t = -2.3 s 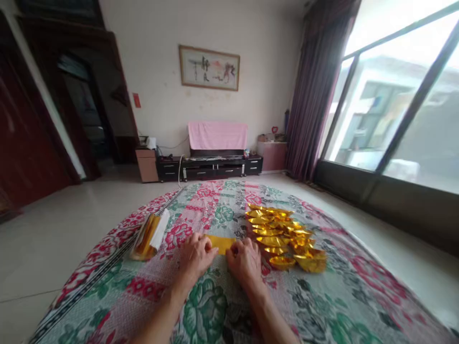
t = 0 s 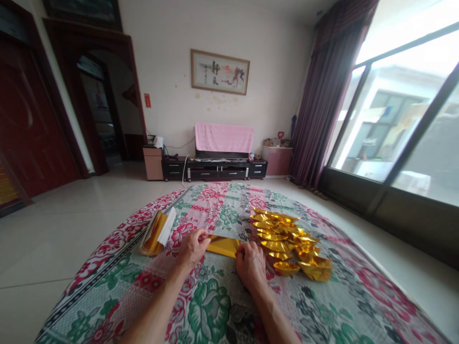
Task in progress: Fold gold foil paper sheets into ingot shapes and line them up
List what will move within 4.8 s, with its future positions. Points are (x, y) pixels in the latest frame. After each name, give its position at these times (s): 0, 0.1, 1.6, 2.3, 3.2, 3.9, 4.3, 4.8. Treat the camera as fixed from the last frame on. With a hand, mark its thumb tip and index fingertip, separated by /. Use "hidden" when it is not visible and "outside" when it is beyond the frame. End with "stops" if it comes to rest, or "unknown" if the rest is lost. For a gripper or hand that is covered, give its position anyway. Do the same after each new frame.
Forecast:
gold foil sheet with white back: (223, 247) (223, 247) (222, 238) (221, 237) (217, 244) (218, 249) (220, 253) (221, 254)
left hand: (207, 239)/(207, 236) (206, 239)/(207, 238) (206, 231)/(206, 232) (211, 228)/(214, 224) (218, 239)/(214, 221) (214, 239)/(208, 220) (216, 245)/(217, 230) (218, 245)/(222, 248)
right hand: (243, 253)/(239, 252) (243, 253)/(239, 253) (238, 247)/(236, 240) (237, 247)/(229, 244) (227, 250)/(228, 234) (235, 245)/(235, 233) (235, 250)/(228, 244) (236, 251)/(229, 246)

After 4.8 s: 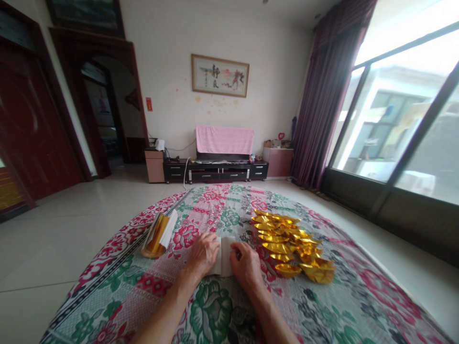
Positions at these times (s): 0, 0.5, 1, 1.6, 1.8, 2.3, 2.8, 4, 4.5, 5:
gold foil sheet with white back: (222, 256) (227, 254) (226, 255) (225, 254) (225, 253) (222, 252) (218, 251) (220, 247) stops
left hand: (219, 247)/(223, 250) (224, 252)/(229, 250) (223, 254)/(226, 242) (223, 254)/(224, 248) (223, 253)/(222, 255) (214, 246)/(217, 250) (210, 250)/(217, 249) (208, 256)/(216, 252) (213, 254)/(217, 252) (206, 250)/(215, 251)
right hand: (237, 253)/(230, 248) (239, 251)/(234, 245) (236, 253)/(230, 246) (235, 259)/(227, 252) (234, 256)/(229, 257) (231, 260)/(226, 264) (228, 272)/(217, 263) (232, 251)/(230, 238) (223, 256)/(217, 249) (221, 257)/(218, 253)

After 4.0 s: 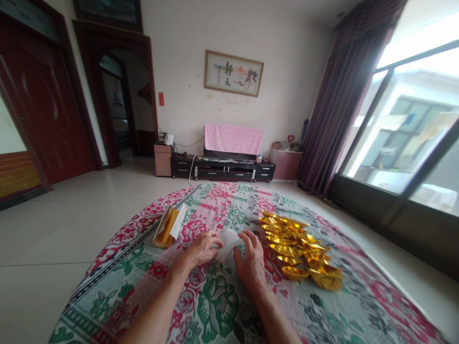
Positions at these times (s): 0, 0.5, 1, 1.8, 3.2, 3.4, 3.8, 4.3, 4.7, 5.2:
gold foil sheet with white back: (227, 244) (229, 241) (226, 243) (226, 243) (228, 239) (229, 239) (229, 234) stops
left hand: (215, 251)/(223, 248) (221, 250)/(224, 249) (214, 246)/(222, 247) (216, 249)/(223, 240) (222, 246)/(227, 251) (220, 246)/(227, 251) (220, 240)/(225, 243) (221, 242)/(225, 247) (222, 243)/(223, 249) (222, 248)/(228, 246)
right hand: (240, 249)/(239, 236) (231, 253)/(226, 246) (228, 253)/(226, 249) (230, 252)/(230, 245) (239, 235)/(238, 233) (242, 233)/(239, 229) (247, 230)/(244, 224) (241, 235)/(236, 232) (239, 237)/(236, 238) (234, 240)/(236, 238)

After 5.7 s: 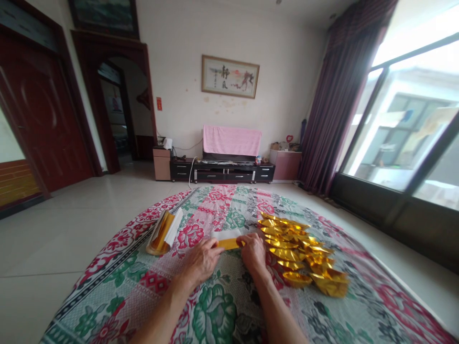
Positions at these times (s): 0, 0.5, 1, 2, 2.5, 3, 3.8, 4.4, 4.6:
left hand: (219, 255)/(226, 254) (220, 254)/(227, 252) (213, 252)/(220, 252) (213, 246)/(218, 247) (210, 248)/(221, 241) (214, 253)/(224, 242) (216, 247)/(223, 240) (216, 246)/(222, 244) (216, 246)/(222, 244)
right hand: (246, 244)/(237, 243) (230, 243)/(222, 242) (228, 245)/(221, 249) (222, 250)/(219, 247) (226, 250)/(223, 254) (228, 250)/(226, 255) (228, 246)/(226, 251) stops

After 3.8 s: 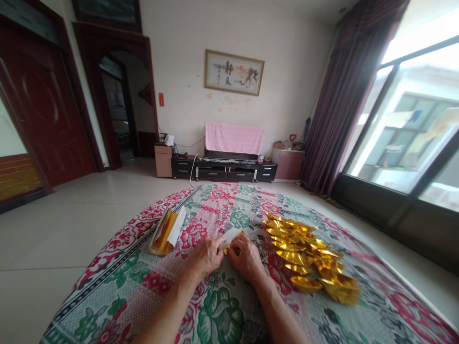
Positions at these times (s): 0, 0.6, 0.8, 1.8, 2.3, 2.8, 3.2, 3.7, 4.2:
left hand: (220, 248)/(227, 240) (221, 247)/(226, 245) (220, 247)/(226, 245) (219, 248)/(218, 252) (220, 249)/(218, 253) (220, 249)/(221, 250) (221, 250)/(225, 252) stops

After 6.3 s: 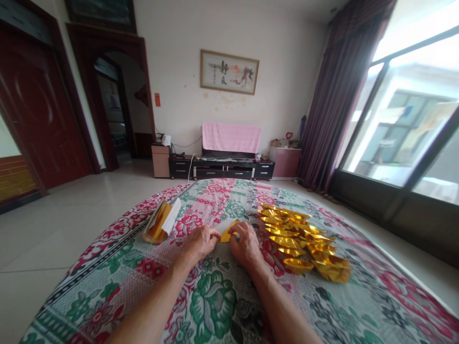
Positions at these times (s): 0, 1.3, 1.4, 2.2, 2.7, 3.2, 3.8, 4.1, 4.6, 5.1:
left hand: (216, 238)/(220, 239) (216, 238)/(222, 235) (215, 239)/(224, 234) (223, 243)/(229, 234) (219, 238)/(226, 237) (223, 238)/(224, 241) (216, 234)/(215, 239) (218, 237)/(217, 237) stops

